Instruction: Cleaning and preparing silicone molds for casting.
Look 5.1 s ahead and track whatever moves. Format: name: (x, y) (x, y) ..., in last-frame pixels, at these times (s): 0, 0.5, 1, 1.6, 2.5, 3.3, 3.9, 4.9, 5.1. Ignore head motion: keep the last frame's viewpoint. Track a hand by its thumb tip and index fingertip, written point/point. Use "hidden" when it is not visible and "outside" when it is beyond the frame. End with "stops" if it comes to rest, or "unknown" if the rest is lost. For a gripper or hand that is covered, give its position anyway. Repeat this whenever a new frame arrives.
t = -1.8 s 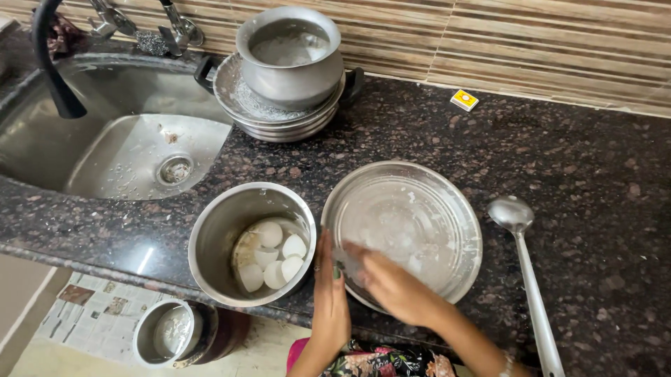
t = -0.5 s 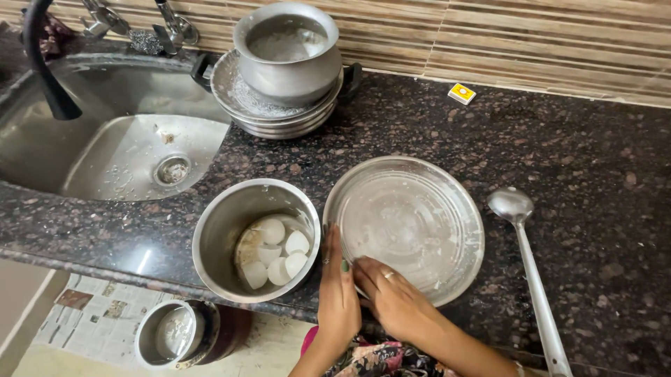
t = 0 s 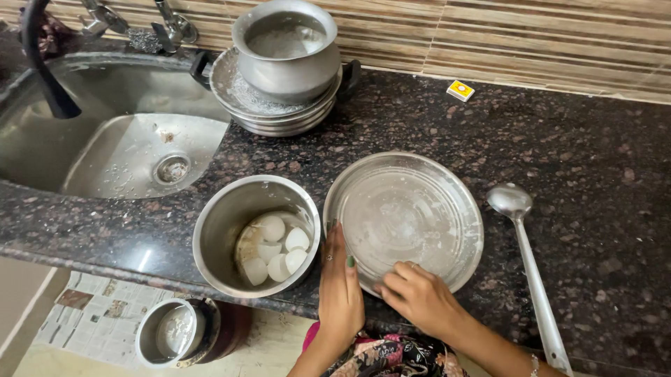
left hand: (347, 258)/(337, 227) (351, 262)/(340, 229) (352, 268)/(343, 225) (354, 271)/(344, 222) (347, 256)/(343, 223) (350, 255)/(345, 223) (388, 270)/(366, 226) (389, 280)/(385, 238) (388, 280)/(383, 238)
right hand: (379, 292)/(389, 286) (299, 183)/(328, 204) (382, 194)/(367, 200) (413, 282)/(402, 257) (403, 279)/(377, 273) (414, 266)/(390, 257) (461, 304)/(427, 272) (418, 286)/(398, 258) (410, 296)/(400, 278)

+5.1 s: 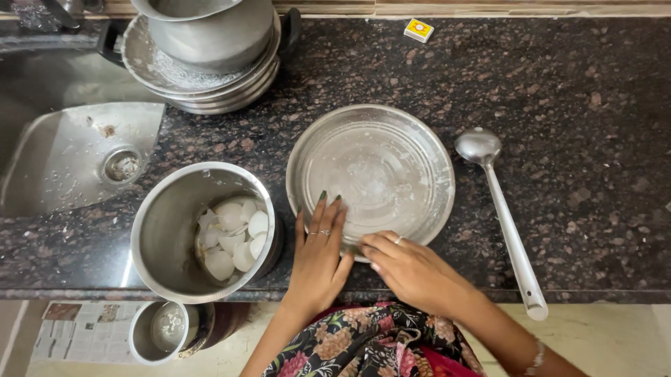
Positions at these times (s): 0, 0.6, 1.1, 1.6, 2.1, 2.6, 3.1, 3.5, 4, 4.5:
left hand: (356, 252)/(345, 209) (346, 240)/(328, 205) (348, 240)/(329, 204) (350, 240)/(339, 223) (353, 234)/(332, 203) (352, 232)/(329, 200) (351, 232)/(327, 202) (345, 231)/(325, 202) stops
right hand: (380, 263)/(369, 247) (412, 251)/(404, 243) (395, 213)/(388, 213) (227, 227)/(217, 219) (432, 235)/(415, 221) (428, 249)/(403, 226) (392, 257)/(380, 245) (408, 260)/(405, 252) (424, 243)/(414, 242) (286, 192)/(274, 190)

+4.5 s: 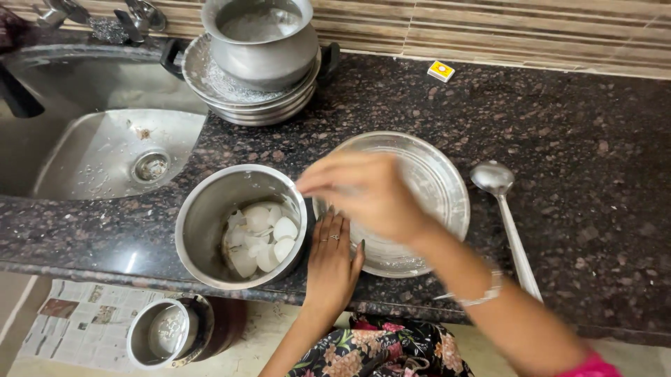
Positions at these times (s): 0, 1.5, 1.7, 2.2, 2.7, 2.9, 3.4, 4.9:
long steel ladle: (514, 239) (514, 239) (514, 239) (514, 239) (514, 239) (514, 239) (514, 239) outside
left hand: (360, 245)/(345, 217) (356, 248)/(334, 212) (362, 242)/(338, 207) (362, 236)/(340, 203) (349, 242)/(329, 214) (362, 319)/(339, 289) outside outside

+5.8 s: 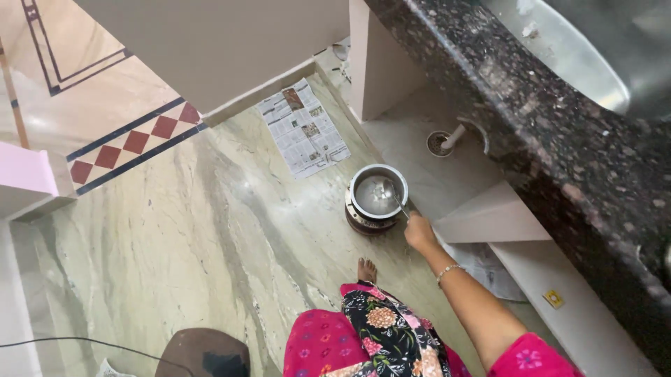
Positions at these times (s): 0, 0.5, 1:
long steel ladle: (399, 203) (393, 213) (383, 221)
right hand: (410, 223)/(410, 218) (405, 239)/(404, 232) (399, 252)/(396, 231)

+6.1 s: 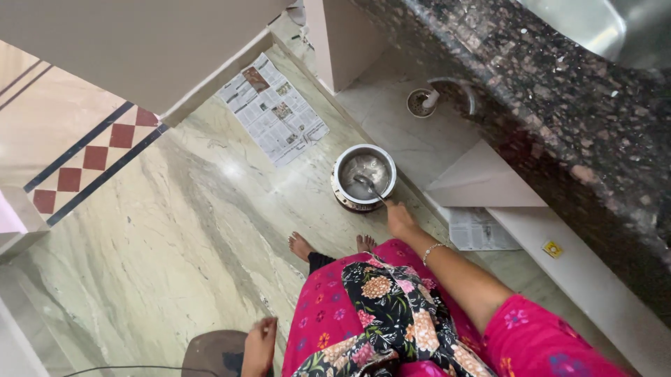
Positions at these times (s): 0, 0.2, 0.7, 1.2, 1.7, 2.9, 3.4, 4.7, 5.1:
long steel ladle: (374, 192) (378, 191) (381, 197) (390, 192) (377, 203) (387, 191) (389, 192) (387, 199) (389, 184)
right hand: (391, 210)/(393, 201) (393, 215)/(391, 203) (393, 213)/(388, 201) (405, 215)/(399, 201) (395, 224)/(388, 208) (402, 209)/(397, 199) (402, 215)/(400, 207) (405, 217)/(399, 209) (409, 206)/(403, 195)

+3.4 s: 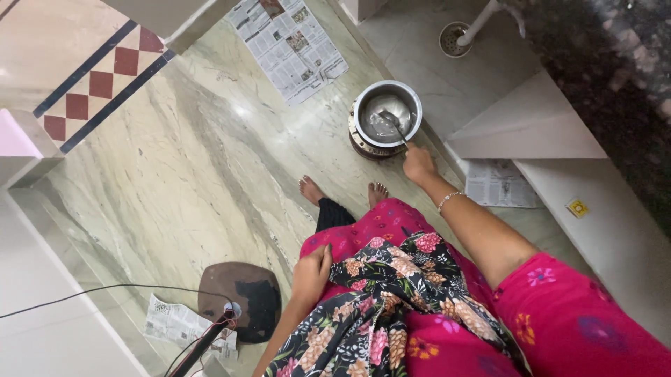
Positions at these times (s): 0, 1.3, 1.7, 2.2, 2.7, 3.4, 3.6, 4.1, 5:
long steel ladle: (398, 131) (396, 137) (400, 121) (405, 127) (388, 143) (404, 125) (404, 126) (386, 139) (401, 128)
right hand: (410, 156)/(409, 147) (412, 158)/(407, 149) (419, 146)/(414, 134) (418, 155)/(415, 141) (407, 166)/(401, 152) (417, 151)/(413, 139) (415, 155)/(414, 147) (406, 166)/(399, 150) (413, 152)/(409, 141)

